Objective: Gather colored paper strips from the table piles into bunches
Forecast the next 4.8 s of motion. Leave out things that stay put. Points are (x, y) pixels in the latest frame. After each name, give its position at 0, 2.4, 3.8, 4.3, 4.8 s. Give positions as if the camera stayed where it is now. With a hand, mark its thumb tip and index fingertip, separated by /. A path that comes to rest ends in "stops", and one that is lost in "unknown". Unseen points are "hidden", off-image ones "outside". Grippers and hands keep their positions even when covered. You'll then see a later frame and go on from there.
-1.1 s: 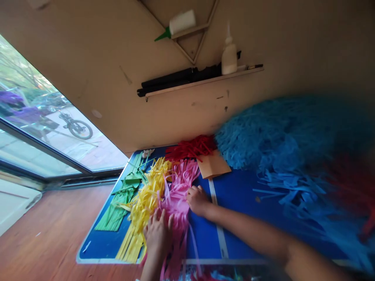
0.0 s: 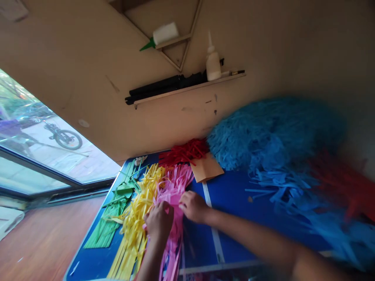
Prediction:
pink fringed paper sheet: (175, 203) (233, 218) (230, 216) (234, 215) (233, 212)
left hand: (168, 204)/(168, 207) (223, 228)/(233, 222) (219, 210)/(217, 215) (226, 224)/(229, 220) (222, 218)/(226, 217)
right hand: (178, 204)/(177, 201) (244, 226)/(241, 226) (237, 208)/(239, 211) (248, 224)/(238, 217) (244, 220)/(240, 214)

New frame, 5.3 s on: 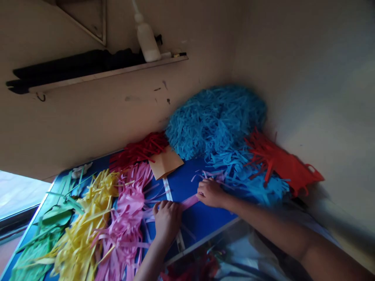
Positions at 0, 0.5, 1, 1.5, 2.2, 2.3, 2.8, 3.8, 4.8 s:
left hand: (179, 204)/(179, 212) (180, 201)/(177, 208) (183, 205)/(186, 204) (178, 208)/(183, 209) (177, 205)/(179, 204) (177, 206)/(183, 205) (180, 205)/(183, 205) (179, 201)/(183, 204) (176, 204)/(181, 202)
right hand: (197, 194)/(201, 196) (199, 191)/(202, 192) (193, 200)/(195, 199) (198, 197)/(200, 198) (200, 191)/(201, 191) (199, 191)/(199, 190) (187, 197)/(189, 197) (186, 200)/(185, 197) (196, 192)/(198, 193)

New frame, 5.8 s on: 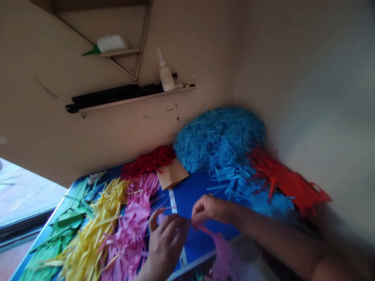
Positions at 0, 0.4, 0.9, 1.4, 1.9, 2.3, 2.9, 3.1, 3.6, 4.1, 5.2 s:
pink fringed paper sheet: (202, 230) (198, 247) (194, 242) (176, 243) (185, 247) (180, 249) (187, 254) (188, 255) (190, 247) (185, 236) (183, 239)
left hand: (184, 224)/(192, 222) (188, 228)/(191, 231) (190, 229)/(193, 226) (164, 226)/(169, 224) (184, 225)/(185, 227) (180, 226)/(181, 225) (188, 231)/(190, 230) (188, 231)/(191, 230) (189, 221)/(193, 223) (189, 213)/(188, 217) (182, 215)/(180, 215)
right hand: (191, 225)/(192, 228) (192, 229)/(195, 230) (191, 220)/(196, 223) (202, 173)/(200, 172) (198, 175)/(200, 173) (193, 194)/(191, 194) (192, 225)/(194, 222) (193, 225)/(192, 223) (194, 219)/(192, 219) (190, 210)/(189, 206) (191, 202)/(187, 201)

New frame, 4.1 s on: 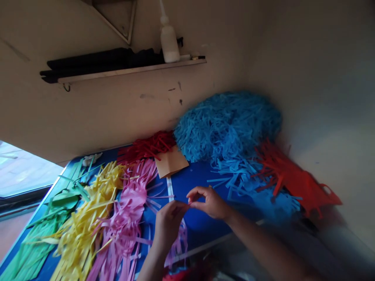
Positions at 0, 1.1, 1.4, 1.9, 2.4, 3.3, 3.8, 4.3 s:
pink fringed paper sheet: (182, 233) (180, 235) (181, 239) (186, 243) (178, 274) outside outside outside
white string: hidden hidden hidden hidden hidden (305, 274) outside hidden
left hand: (188, 207)/(186, 211) (179, 210)/(177, 209) (181, 214)/(181, 214) (187, 222)/(186, 224) (172, 250)/(172, 248) outside outside outside
right hand: (188, 205)/(188, 201) (190, 196)/(186, 195) (184, 202)/(183, 206) (186, 220)/(186, 221) (219, 246)/(217, 248) outside unknown

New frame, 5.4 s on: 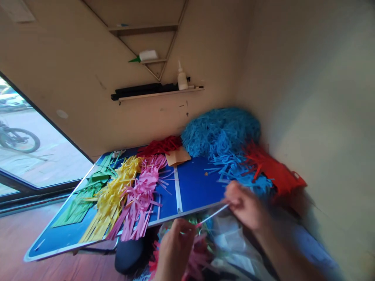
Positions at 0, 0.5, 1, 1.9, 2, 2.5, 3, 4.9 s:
pink fringed paper sheet: (195, 250) (160, 262) hidden hidden hidden hidden hidden hidden
yellow fringed paper sheet: (116, 187) (116, 187) (116, 187) (121, 184) (118, 189) (122, 183) (122, 180) (87, 134)
white string: (212, 215) (223, 253) hidden hidden hidden hidden hidden hidden
left hand: (189, 229)/(187, 230) (197, 241)/(195, 248) (120, 191)/(123, 188) (118, 191)/(117, 191) (110, 202)/(109, 200) (115, 184)/(117, 186) (121, 179)/(117, 181) (90, 140)/(90, 146)

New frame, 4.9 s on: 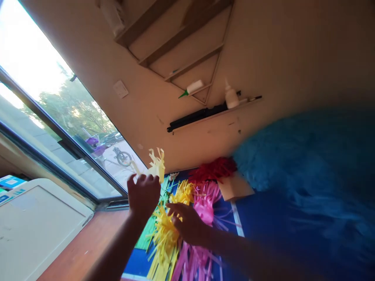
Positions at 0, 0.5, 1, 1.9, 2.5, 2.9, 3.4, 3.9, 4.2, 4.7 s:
yellow fringed paper sheet: (154, 172) (201, 252) (297, 265) (280, 261) (278, 254) (277, 253) (276, 249) (281, 249) (280, 246) (278, 244)
left hand: (156, 180)/(156, 184) outside (273, 276)/(284, 270) (252, 271)/(263, 265) (263, 260)/(267, 269) (258, 246)/(259, 259) (258, 243)/(256, 249) (268, 262)/(275, 257) (260, 248)/(269, 252) (262, 239)/(261, 249)
right hand: (175, 216)/(166, 205) (211, 235)/(193, 239) outside outside (296, 260)/(302, 270) (295, 252)/(302, 261) (296, 250)/(301, 256) (306, 275)/(291, 262) (304, 267)/(297, 259) (294, 249)/(303, 259)

